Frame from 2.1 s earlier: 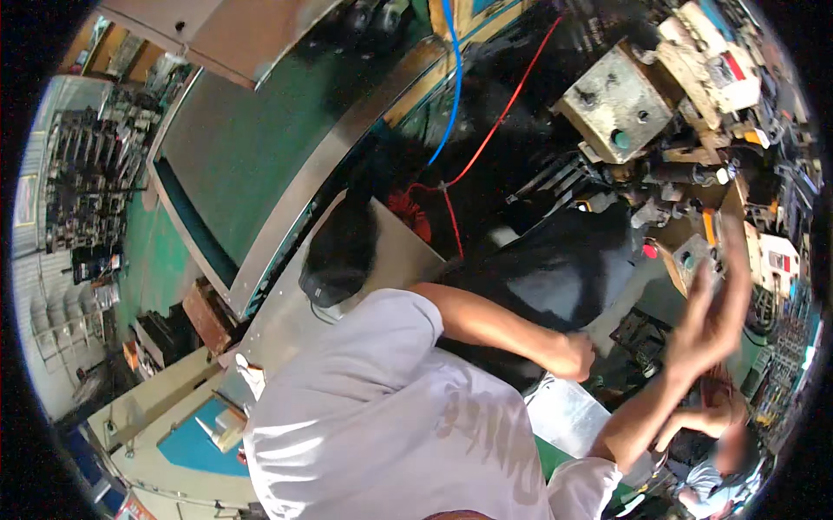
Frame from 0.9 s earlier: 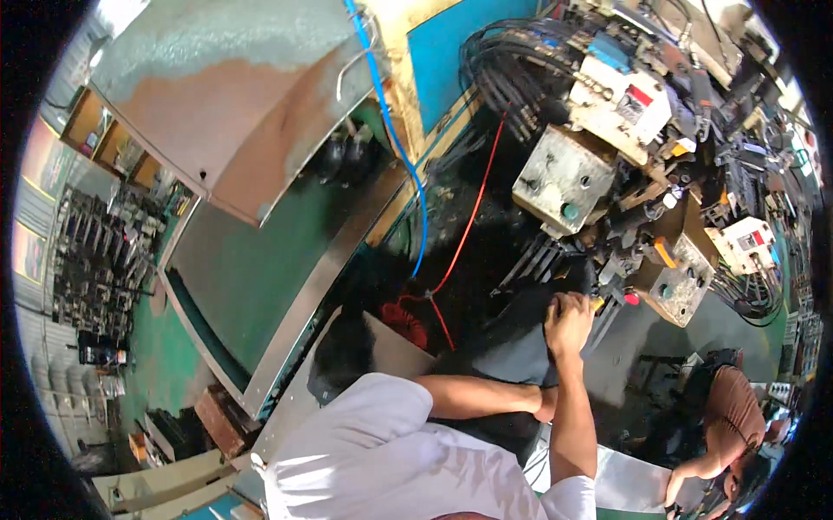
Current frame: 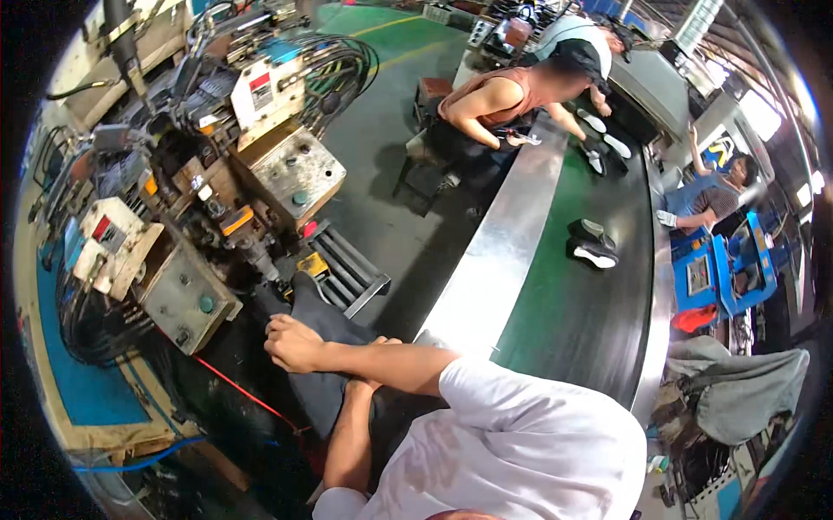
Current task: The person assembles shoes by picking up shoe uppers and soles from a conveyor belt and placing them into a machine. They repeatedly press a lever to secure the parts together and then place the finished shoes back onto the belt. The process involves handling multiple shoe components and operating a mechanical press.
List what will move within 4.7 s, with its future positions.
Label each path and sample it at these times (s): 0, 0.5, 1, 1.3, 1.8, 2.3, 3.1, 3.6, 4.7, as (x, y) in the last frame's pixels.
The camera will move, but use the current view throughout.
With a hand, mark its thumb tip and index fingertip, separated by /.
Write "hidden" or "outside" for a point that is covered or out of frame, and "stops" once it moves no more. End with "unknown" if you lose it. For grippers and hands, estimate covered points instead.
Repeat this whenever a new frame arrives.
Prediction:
left hand: (403, 357)/(398, 355) (398, 359)/(397, 352) (394, 350)/(397, 340) (396, 348)/(400, 340) (380, 324)/(385, 319) (392, 346)/(393, 337) (392, 345)/(393, 338) (391, 343)/(392, 336) (411, 336)/(406, 337)

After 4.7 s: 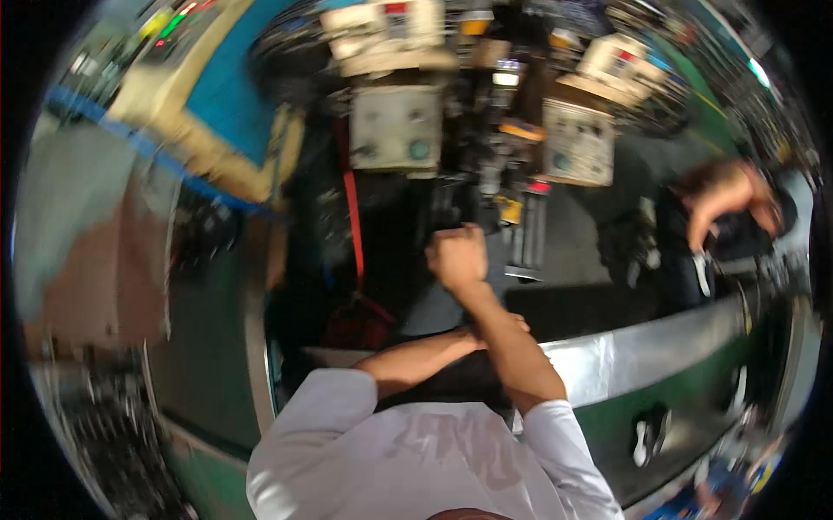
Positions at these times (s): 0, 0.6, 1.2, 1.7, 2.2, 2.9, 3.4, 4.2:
left hand: (522, 341)/(518, 337) (541, 322)/(537, 320) (539, 321)/(538, 320) (528, 316)/(532, 320) (525, 313)/(532, 318) (525, 312)/(534, 317) (526, 312)/(536, 317) (510, 323)/(516, 328)
right hand: (433, 250)/(441, 248) (446, 239)/(449, 235) (442, 241)/(444, 235) (442, 241)/(445, 236) (440, 241)/(443, 236) (442, 241)/(445, 237) (441, 241)/(444, 235) (428, 249)/(437, 248)

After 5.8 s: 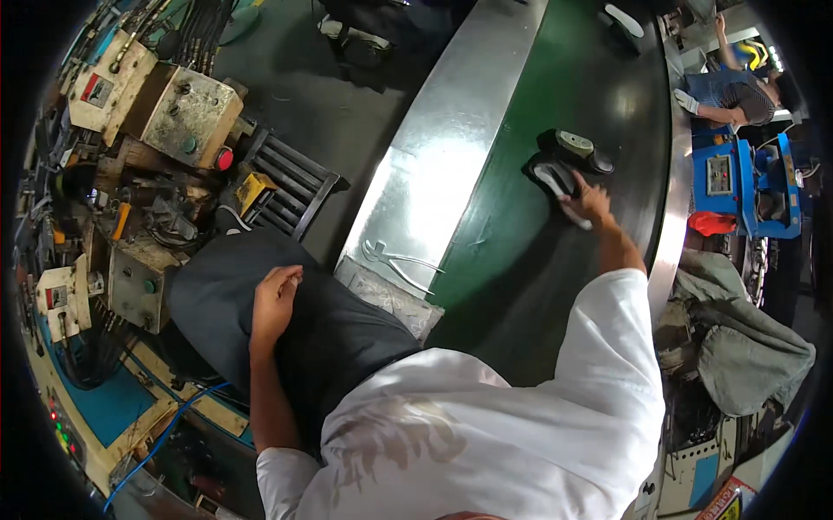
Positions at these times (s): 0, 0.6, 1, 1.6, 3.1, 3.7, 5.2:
black shoe on a green last with white insole: (570, 205) (417, 238) (217, 371) (199, 374) (206, 345) (68, 247) (66, 195)
left hand: (297, 275)/(303, 266) (281, 270)/(278, 240) (214, 324)/(205, 302) (238, 371)/(196, 346) (206, 309)/(209, 299) (232, 288)/(223, 281) (231, 291)/(221, 285)
right hand: (568, 202)/(582, 172) (427, 243)/(453, 205) (298, 339)/(264, 272) (281, 328)/(228, 303) (281, 355)/(238, 341) (122, 227)/(90, 221) (91, 190)/(78, 187)

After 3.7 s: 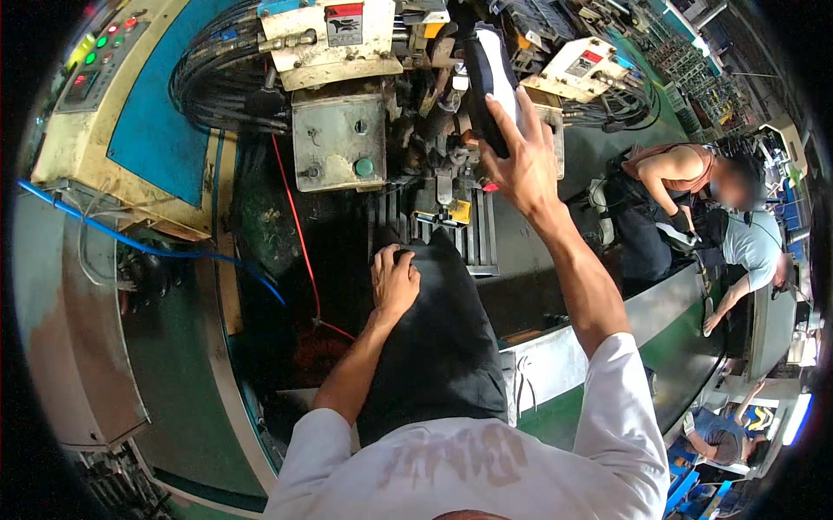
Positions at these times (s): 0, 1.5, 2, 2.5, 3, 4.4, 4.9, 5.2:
black shoe on a green last with white insole: (492, 88) (464, 24) (470, 10) (485, 30) stops
right hand: (485, 152)/(486, 101) (456, 58)/(452, 33) (455, 26)/(453, 6) (437, 167)/(445, 139) (425, 255)/(432, 247) stops

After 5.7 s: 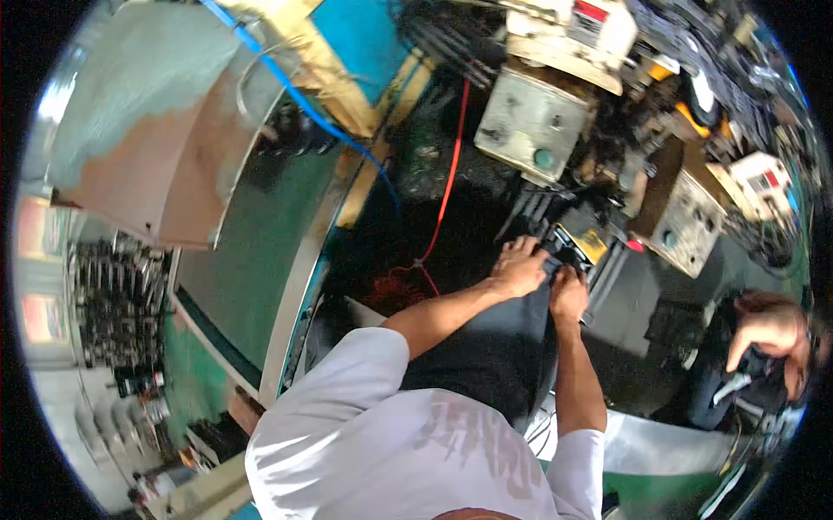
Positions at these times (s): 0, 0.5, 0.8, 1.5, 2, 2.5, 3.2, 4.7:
black shoe on a green last with white insole: (702, 95) (702, 95) (702, 95) (676, 150) (457, 228) (282, 203) (269, 198) (269, 198)
left hand: (540, 275)/(543, 255) (542, 275)/(546, 258) (537, 224)/(542, 215) (669, 126)/(669, 130) (455, 238)/(445, 205) (287, 243)/(287, 212) (457, 241)/(461, 234) (517, 261)/(531, 251)
right hand: (562, 272)/(564, 267) (560, 273)/(564, 272) (550, 270)/(560, 260) (557, 268)/(562, 268) (563, 269)/(568, 266) (565, 270)/(572, 263) (559, 275)/(568, 263) (542, 475)/(544, 490)

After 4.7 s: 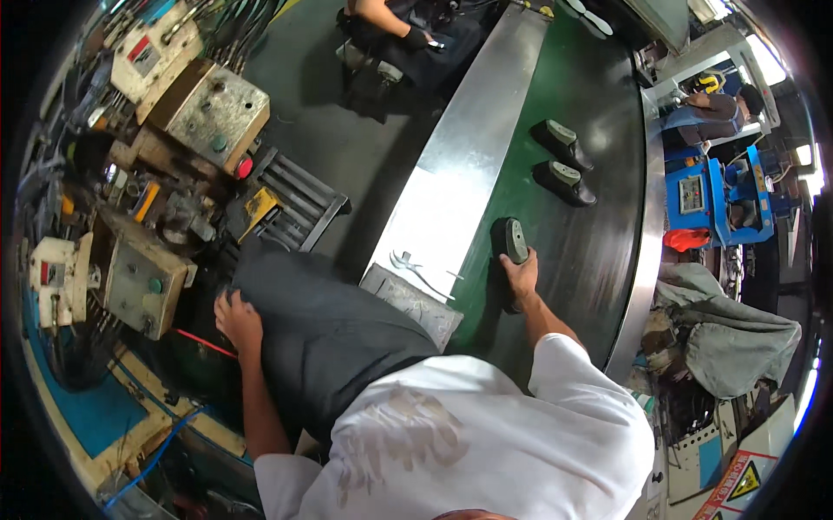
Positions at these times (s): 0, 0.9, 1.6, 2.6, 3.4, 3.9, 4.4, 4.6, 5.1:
black shoe on a green last with white insole: (512, 256) (296, 334) (262, 338) (117, 177) (109, 167) (90, 153) (80, 146) (86, 153) (86, 153)
left hand: (244, 307)/(235, 293) (232, 318)/(229, 305) (253, 362)/(222, 338) (261, 287)/(245, 278) (249, 293)/(240, 286) stops
right hand: (503, 256)/(526, 248) (312, 359)/(297, 298) (308, 336)/(263, 310) (147, 217)/(114, 200) (133, 200)/(104, 187) (91, 167)/(78, 159) (79, 166)/(71, 154) (123, 209)/(99, 196) (248, 280)/(245, 267)

